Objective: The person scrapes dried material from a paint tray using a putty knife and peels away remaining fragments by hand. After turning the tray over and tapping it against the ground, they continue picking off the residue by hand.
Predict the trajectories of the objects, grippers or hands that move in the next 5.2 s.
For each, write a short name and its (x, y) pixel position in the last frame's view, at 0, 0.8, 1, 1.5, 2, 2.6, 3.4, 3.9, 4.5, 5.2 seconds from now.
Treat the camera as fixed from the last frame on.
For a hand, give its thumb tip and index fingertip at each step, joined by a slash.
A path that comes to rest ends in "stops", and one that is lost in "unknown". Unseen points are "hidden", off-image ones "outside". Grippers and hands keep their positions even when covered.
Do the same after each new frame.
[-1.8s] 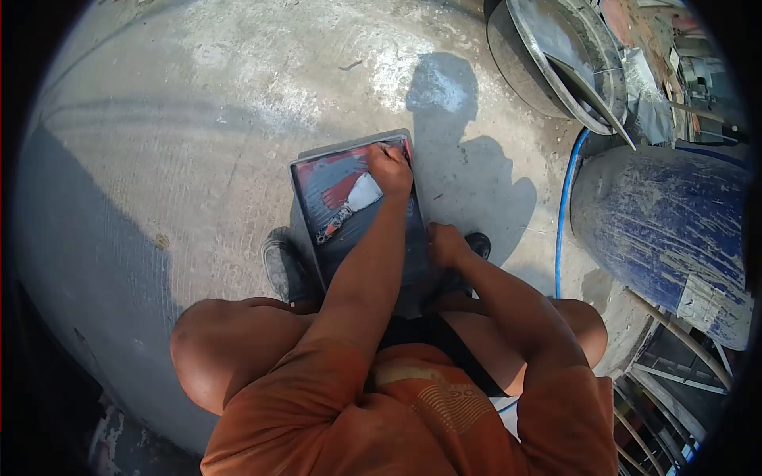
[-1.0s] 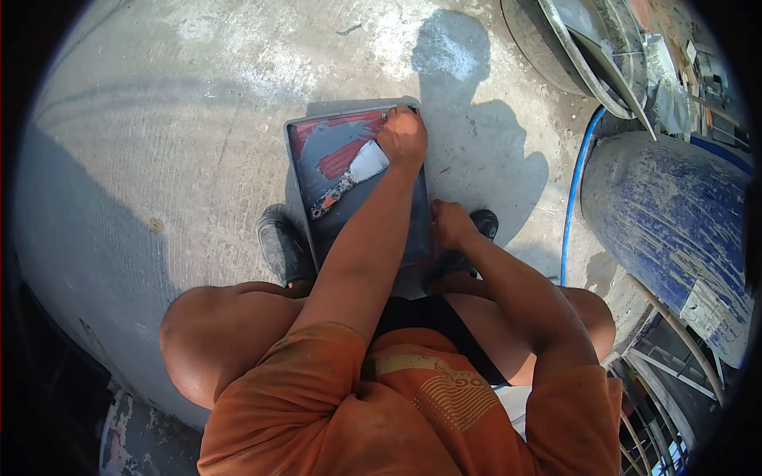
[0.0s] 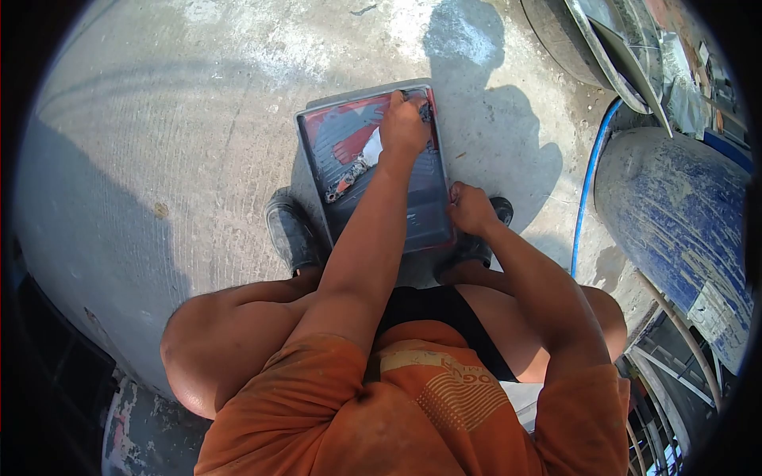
red paint tray coated in grey paint: (376, 174) (385, 170) (387, 172) (380, 171) (383, 169) (401, 155) (491, 122) (492, 106) (482, 100) (490, 107)
putty knife with paint-crusted orange and black handle: (360, 167) (360, 167) (360, 167) (360, 167) (360, 167) (367, 149) (423, 86) (431, 80) (413, 69) (419, 76)
left hand: (424, 120)/(427, 104) (434, 38)/(436, 7) (428, 92)/(428, 69) (427, 148)/(430, 141) (430, 153)/(428, 155) (441, 121)/(441, 118) (542, 90)/(544, 79) (535, 82)/(538, 80) (554, 95)/(554, 85) (549, 96)/(554, 93)
right hand: (450, 208)/(453, 200) (452, 206)/(456, 198) (453, 205)/(457, 198) (453, 207)/(457, 200) (454, 202)/(457, 198) (473, 162)/(480, 159) (592, 141)/(604, 139) (585, 128)/(594, 126) (591, 122)/(599, 123) (594, 119)/(603, 119)

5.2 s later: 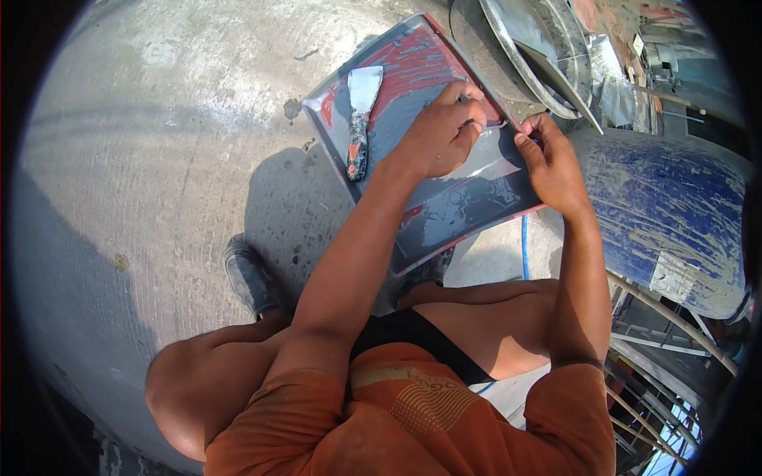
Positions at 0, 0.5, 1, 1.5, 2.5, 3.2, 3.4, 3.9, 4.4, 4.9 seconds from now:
red paint tray coated in grey paint: (424, 140) (427, 126) (429, 121) (428, 118) (429, 128) (439, 122) (440, 125) (440, 126) (447, 129) (443, 133)
putty knife with paint-crusted orange and black handle: (360, 120) (366, 106) (366, 96) (368, 94) (368, 106) (377, 97) (378, 98) (383, 102) (391, 100) (387, 111)
left hand: (476, 123)/(480, 119) (478, 118)/(485, 120) (496, 126)/(500, 128) (487, 139)/(490, 144) (503, 149)/(504, 140) (504, 149)/(514, 145) (487, 145)/(496, 137) (493, 152)/(495, 150) (490, 144)/(494, 143) (489, 153)/(503, 152)

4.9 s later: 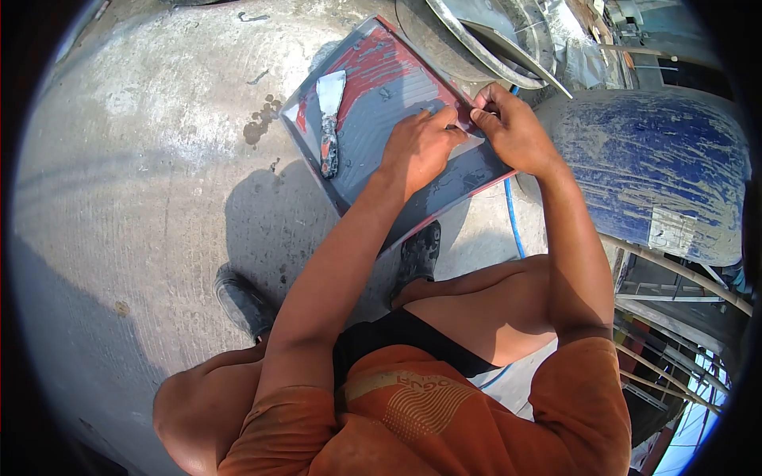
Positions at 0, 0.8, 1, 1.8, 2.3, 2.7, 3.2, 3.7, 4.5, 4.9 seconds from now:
red paint tray coated in grey paint: (393, 131) (398, 142) (399, 135) (399, 154) (383, 151) (364, 173) (343, 168) (354, 172) (354, 168) (359, 167)
putty knife with paint-crusted orange and black handle: (330, 121) (340, 131) (342, 124) (340, 146) (320, 154) (307, 177) (295, 176) (315, 195) stops
left hand: (448, 140)/(463, 137) (451, 145)/(469, 135) (449, 146)/(465, 140) (449, 152)/(464, 141) (438, 151)/(436, 145) (402, 183)/(406, 174) (359, 154)/(360, 161) (323, 73)/(358, 55) (278, 153)/(269, 148) (288, 158)/(280, 153)
right hand: (474, 112)/(479, 110) (481, 111)/(484, 110) (479, 111)/(484, 109) (479, 113)/(486, 112) (457, 123)/(465, 117) (434, 139)/(437, 134) (416, 144)/(417, 135) (386, 164)/(394, 150) (393, 145)/(390, 147) (393, 139)/(395, 141)

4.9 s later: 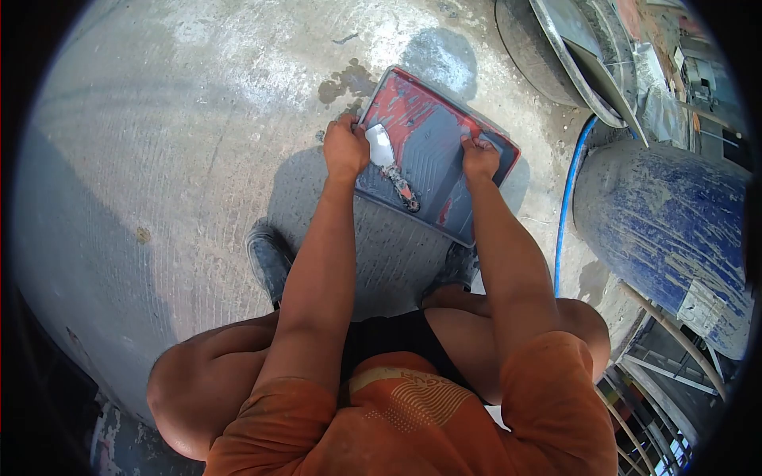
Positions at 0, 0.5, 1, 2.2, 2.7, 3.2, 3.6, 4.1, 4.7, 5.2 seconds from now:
right hand: (470, 137)/(471, 140) (470, 143)/(470, 143) (465, 150)/(465, 150) (470, 159)/(471, 156) (473, 159)/(471, 159) (467, 162)/(471, 155) (462, 164)/(464, 162) (467, 153)/(470, 154) (440, 123)/(435, 114) (483, 48)/(487, 53)

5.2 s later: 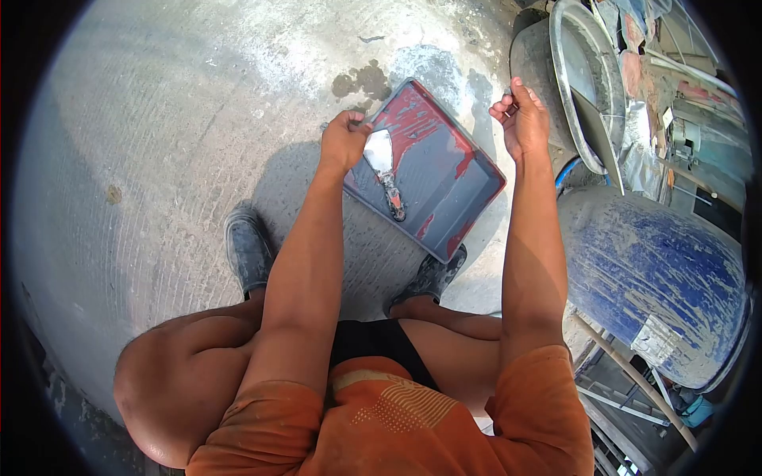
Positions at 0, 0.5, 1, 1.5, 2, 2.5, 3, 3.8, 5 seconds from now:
putty knife with paint-crusted orange and black handle: (386, 176) (386, 173) (391, 174) (419, 142) (409, 152) (409, 158) (402, 180) (408, 158) (406, 156)
left hand: (369, 126)/(360, 120) (355, 150)/(356, 136) (351, 155)/(361, 137) (352, 153)/(360, 138) (350, 151)/(357, 136) (349, 152)/(358, 137) (351, 152)/(360, 137) (359, 144)/(365, 131) (362, 140)/(370, 127)
right hand: (506, 83)/(507, 88) (379, 185)/(397, 155) (392, 183)/(388, 149) (416, 146)/(418, 114) (411, 157)/(403, 126) (412, 167)/(402, 135) (410, 188)/(390, 160) (409, 166)/(403, 134) (410, 166)/(403, 135)

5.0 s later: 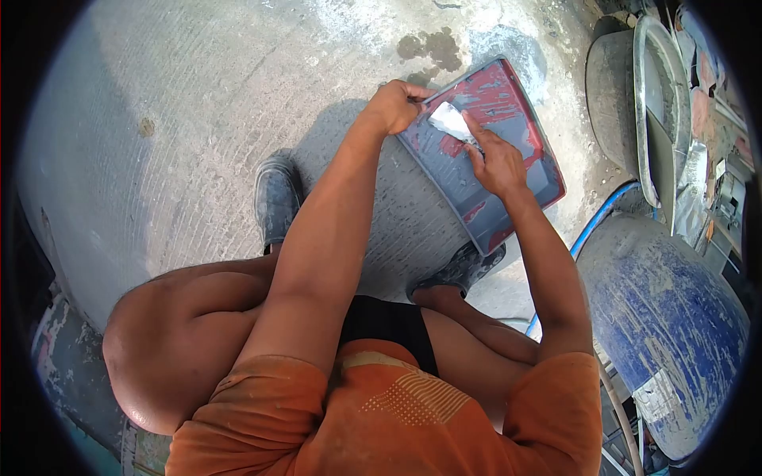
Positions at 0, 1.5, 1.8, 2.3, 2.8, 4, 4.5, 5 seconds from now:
red paint tray coated in grey paint: (485, 151) (484, 153) (481, 154) (483, 154) (481, 153) (484, 152) (488, 150) (511, 158)
putty knife with paint-crusted orange and black handle: (467, 136) (467, 133) (467, 138) (466, 141) (461, 145) (467, 129) (418, 142) (455, 115)
left hand: (422, 108)/(433, 96) (423, 107)/(428, 99) (421, 108)/(426, 98) (425, 107)/(428, 97) (423, 108)/(426, 98) (419, 107)/(424, 104) (403, 128)/(422, 109) (414, 151)/(435, 130)
right hand: (469, 146)/(467, 112) (469, 141)/(469, 106) (467, 145)/(469, 109) (470, 148)/(467, 113) (461, 152)/(464, 117) (465, 121)/(473, 111) (420, 128)/(424, 123) (466, 97)/(461, 96)

